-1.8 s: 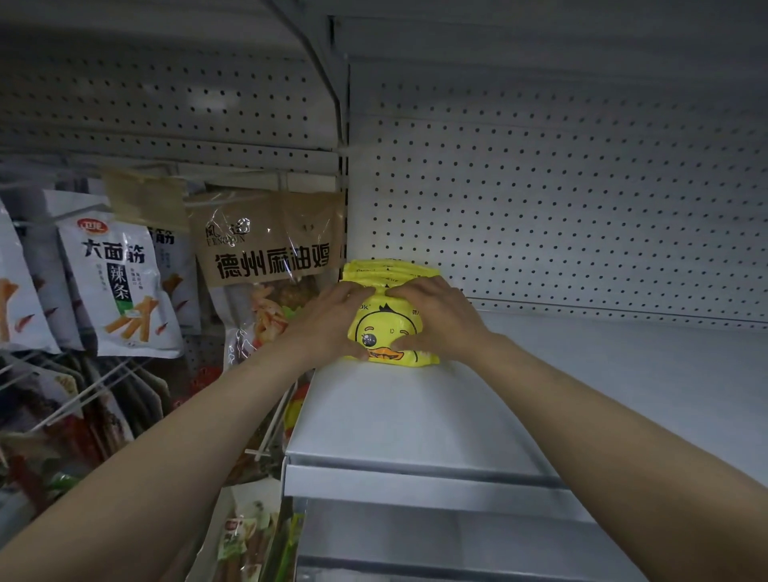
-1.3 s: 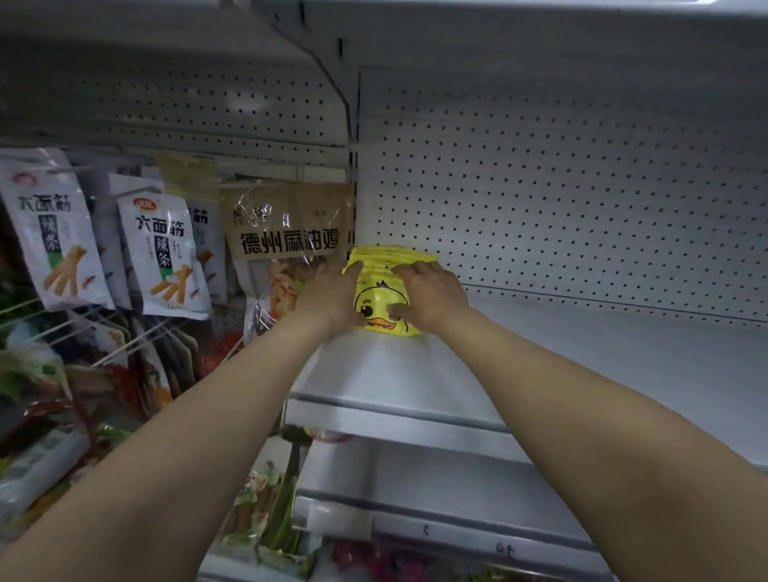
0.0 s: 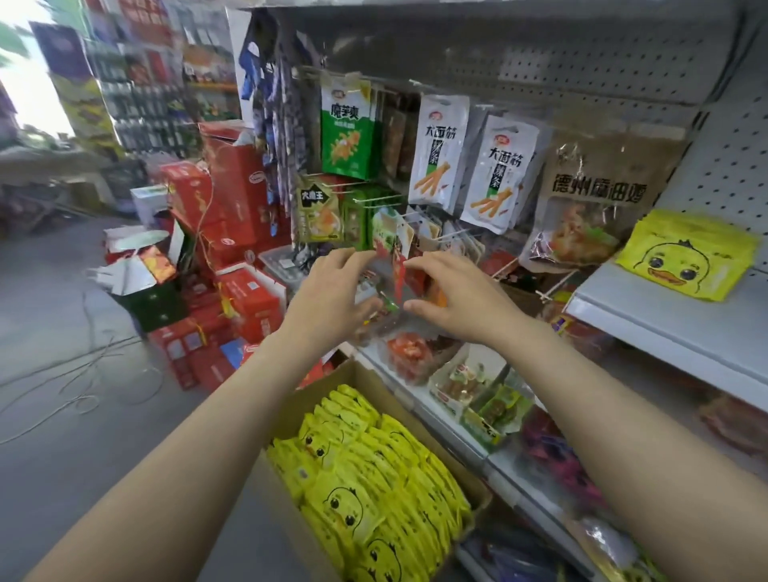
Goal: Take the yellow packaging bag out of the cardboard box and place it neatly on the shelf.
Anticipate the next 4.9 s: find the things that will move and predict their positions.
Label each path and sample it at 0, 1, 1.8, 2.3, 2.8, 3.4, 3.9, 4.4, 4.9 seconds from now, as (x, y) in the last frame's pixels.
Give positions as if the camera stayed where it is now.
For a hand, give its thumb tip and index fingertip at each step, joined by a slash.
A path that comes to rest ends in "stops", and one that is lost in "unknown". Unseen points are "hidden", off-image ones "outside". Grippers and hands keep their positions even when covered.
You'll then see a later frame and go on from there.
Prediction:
yellow duck bag: hidden hidden (321, 436) (322, 441) (327, 430) (382, 426) (575, 439) (677, 333) (663, 281)
yellow duck bag: hidden hidden (343, 433) (361, 446) (372, 427) (441, 395) (659, 392) outside outside
left hand: (379, 300)/(372, 250) (326, 416)/(328, 404) (318, 441)/(324, 413) (312, 439)/(319, 430) (320, 424)/(315, 419) (375, 402)/(367, 410) (565, 439)/(568, 431) (670, 333)/(661, 321) (665, 275)/(663, 253)
right hand: (405, 300)/(405, 258) (342, 411)/(350, 406) (348, 414)/(352, 418) (368, 420)/(369, 430) (363, 401)/(374, 412) (433, 387)/(436, 386) (687, 412)/(679, 406) outside outside

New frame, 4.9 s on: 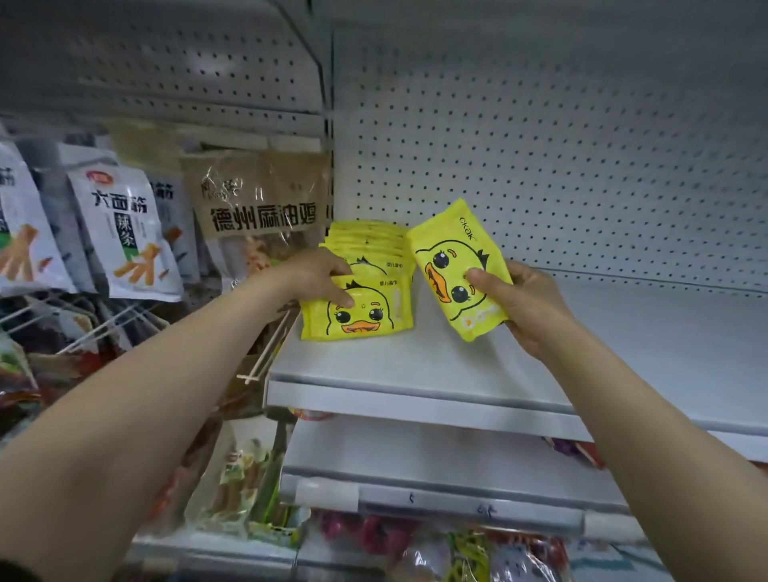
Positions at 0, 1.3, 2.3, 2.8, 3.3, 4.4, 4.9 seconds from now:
yellow duck bag: (358, 308) (345, 269) hidden hidden hidden hidden hidden
yellow duck bag: (462, 270) (358, 312) (355, 307) (362, 305) stops
left hand: (355, 305)/(349, 276) (335, 302)/(333, 254) (330, 332)/(309, 284) (122, 488)/(74, 396) outside outside outside
right hand: (468, 276)/(467, 267) (357, 311)/(367, 292) (355, 309)/(365, 268) (201, 461)/(218, 373) (12, 529)/(55, 437) outside outside

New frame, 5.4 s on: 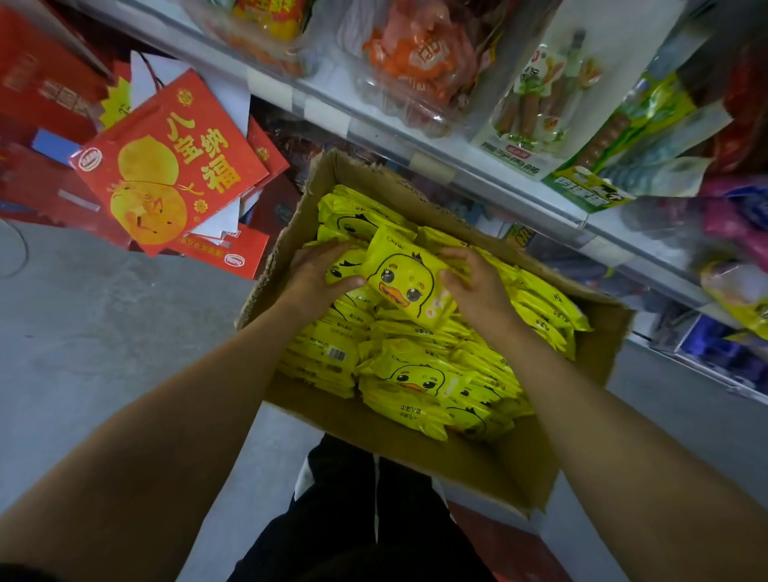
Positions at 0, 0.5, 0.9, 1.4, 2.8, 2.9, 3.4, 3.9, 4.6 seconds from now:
yellow duck bag: (350, 264) (363, 269) (366, 284) (386, 298) hidden hidden hidden hidden hidden
yellow duck bag: (408, 278) (432, 298) (438, 302) (476, 311) hidden hidden hidden hidden hidden
left hand: (362, 279)/(350, 239) (364, 279)/(353, 242) (351, 286)/(339, 280) (377, 306)/(364, 300) unknown
right hand: (437, 273)/(439, 258) (445, 317)/(451, 293) (446, 321)/(452, 300) (473, 345)/(474, 317) unknown

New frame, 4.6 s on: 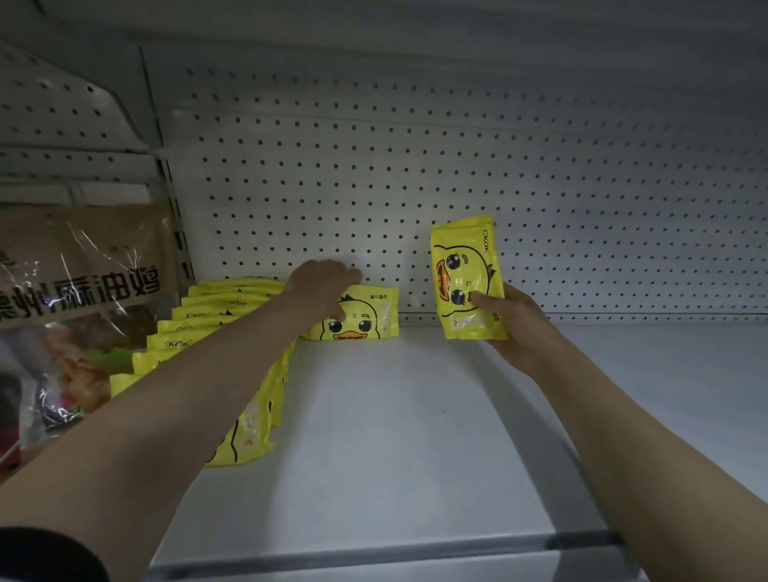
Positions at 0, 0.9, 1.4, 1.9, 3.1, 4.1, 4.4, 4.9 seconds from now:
yellow duck bag: (352, 313) (348, 288) (348, 288) hidden hidden hidden hidden hidden
yellow duck bag: (467, 278) (362, 323) (355, 318) (351, 316) (359, 306) stops
left hand: (343, 318)/(354, 280) (319, 316)/(309, 304) (321, 318)/(307, 307) (321, 320)/(299, 319) unknown
right hand: (470, 300)/(463, 284) (374, 325)/(367, 309) (359, 320)/(369, 288) (361, 311)/(379, 283) outside outside outside outside

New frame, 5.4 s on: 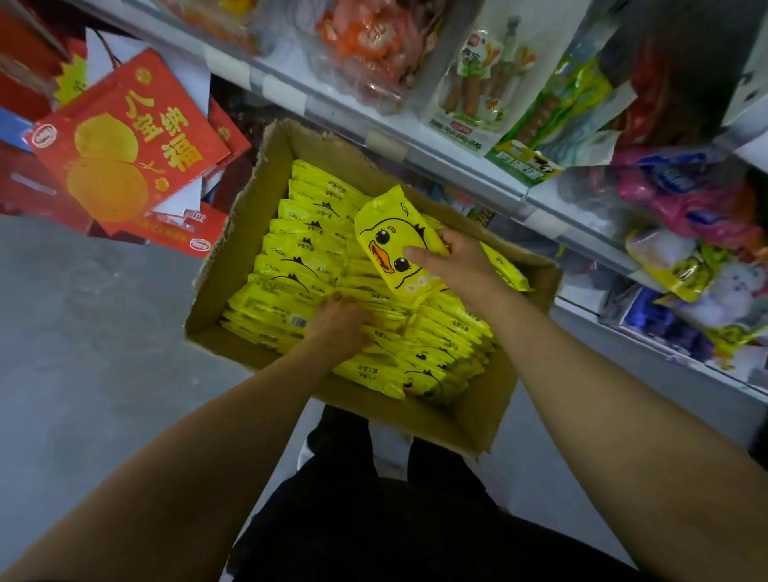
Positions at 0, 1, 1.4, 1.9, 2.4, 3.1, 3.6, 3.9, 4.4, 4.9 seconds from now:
yellow duck bag: (372, 330) outside outside outside outside hidden hidden hidden hidden hidden
yellow duck bag: (401, 245) outside hidden hidden hidden hidden hidden hidden hidden hidden
left hand: (373, 339)/(374, 316) outside outside unknown
right hand: (404, 252)/(411, 243) outside unknown

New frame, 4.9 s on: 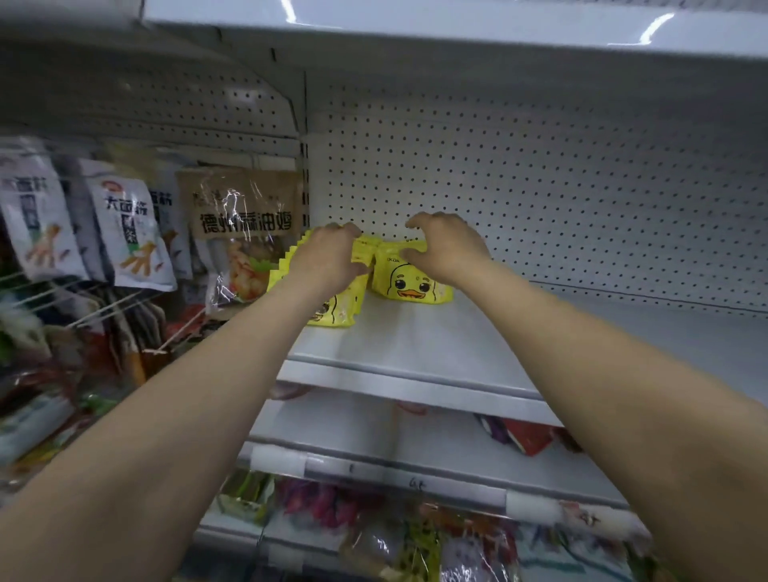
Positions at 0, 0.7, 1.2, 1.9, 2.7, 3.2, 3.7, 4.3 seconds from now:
yellow duck bag: hidden hidden hidden outside outside outside outside (327, 525)
yellow duck bag: hidden hidden hidden outside outside outside (180, 492) (396, 372)
left hand: (367, 269)/(355, 234) (115, 409)/(86, 348) outside outside outside outside outside (316, 549)/(322, 492)
right hand: (401, 250)/(409, 222) (156, 393)/(169, 333) (31, 509)/(51, 465) outside outside outside (191, 501)/(195, 496) (411, 390)/(405, 377)

